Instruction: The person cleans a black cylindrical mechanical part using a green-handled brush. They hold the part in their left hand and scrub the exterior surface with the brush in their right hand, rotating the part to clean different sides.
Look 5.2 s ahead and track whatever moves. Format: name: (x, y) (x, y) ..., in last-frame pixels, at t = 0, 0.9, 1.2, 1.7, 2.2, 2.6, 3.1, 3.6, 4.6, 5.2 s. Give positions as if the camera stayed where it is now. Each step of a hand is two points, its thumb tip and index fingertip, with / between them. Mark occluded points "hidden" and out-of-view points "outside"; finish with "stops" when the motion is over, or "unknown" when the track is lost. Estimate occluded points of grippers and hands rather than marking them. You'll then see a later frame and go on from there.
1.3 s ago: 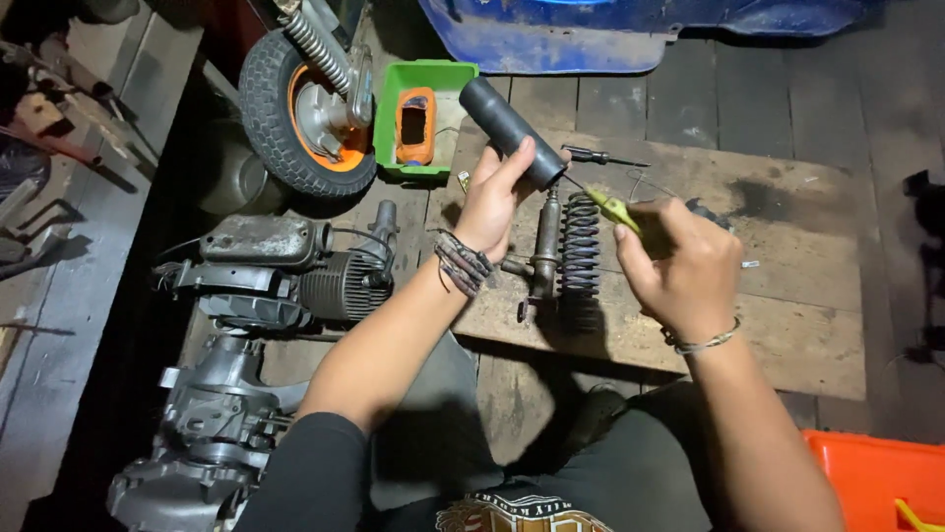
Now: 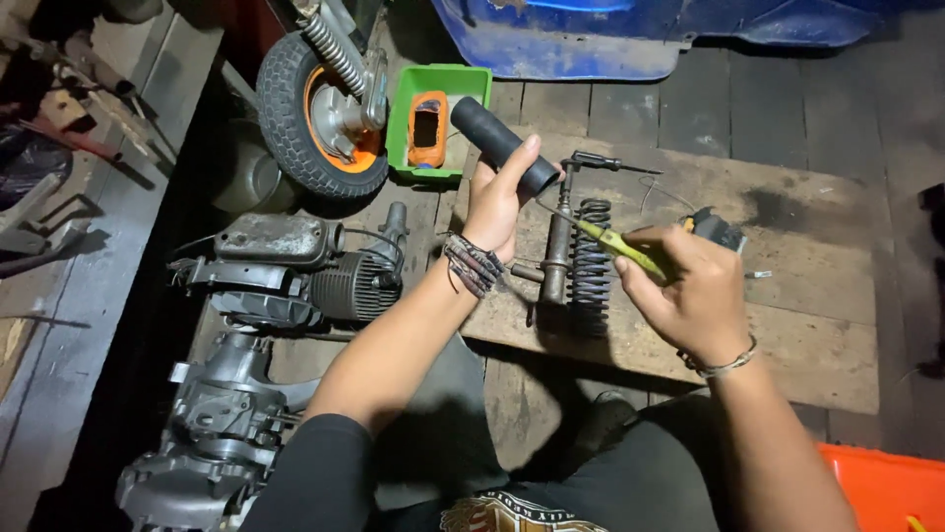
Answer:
black cylindrical tube: (503, 145) (542, 130) (534, 141) (537, 146) (525, 143) (534, 143) (526, 141) (528, 141) (560, 155) (540, 144)
green-handled brush: (607, 239) (609, 226) (634, 215) (623, 231) (629, 204) (630, 211) (624, 200) (623, 226) (634, 208) (617, 235)
left hand: (537, 140)/(523, 147) (546, 160)/(540, 154) (556, 157)/(556, 156) (556, 161)/(556, 161) (549, 165)/(542, 159) (557, 169)/(548, 157) (550, 163)/(543, 151) (552, 164)/(541, 151) (580, 185)/(570, 164) (561, 169)/(554, 153)
right hand: (620, 260)/(623, 240) (627, 259)/(623, 242) (657, 249)/(648, 227) (629, 254)/(626, 228) (652, 238)/(651, 216) (652, 245)/(650, 211) (647, 233)/(631, 203) (641, 251)/(625, 226) (645, 220)/(640, 203) (618, 239)/(612, 222)

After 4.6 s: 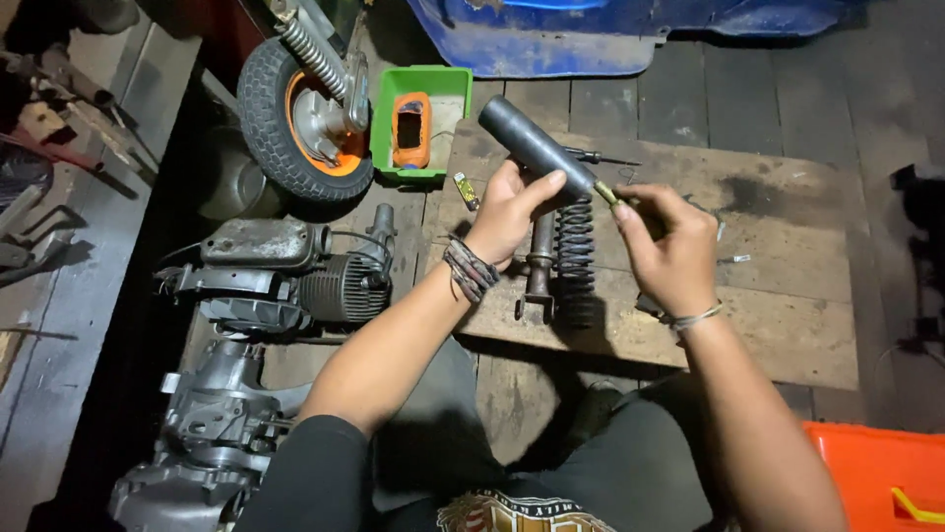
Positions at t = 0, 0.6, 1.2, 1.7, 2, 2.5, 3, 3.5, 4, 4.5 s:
black cylindrical tube: (537, 149) (517, 139) (511, 135) (523, 147) (519, 146) (507, 138) (511, 137) (490, 130) (500, 133) (532, 159)
green-handled brush: (610, 197) (595, 224) (602, 203) (602, 195) (598, 220) (598, 202) (600, 207) (588, 231) (610, 208) (610, 206)
left hand: (558, 177)/(548, 158) (538, 162)/(531, 147) (533, 156)/(529, 146) (549, 167)/(540, 151) (542, 166)/(536, 152) (532, 153)/(524, 143) (534, 158)/(527, 144) (514, 145)/(509, 134) (514, 149)/(517, 141) (556, 175)/(552, 160)
right hand: (620, 208)/(615, 192) (595, 228)/(589, 211) (611, 213)/(607, 195) (611, 205)/(611, 190) (596, 222)/(596, 197) (604, 214)/(603, 195) (604, 216)/(598, 198) (591, 237)/(585, 219) (619, 226)/(616, 205) (617, 216)/(612, 195)

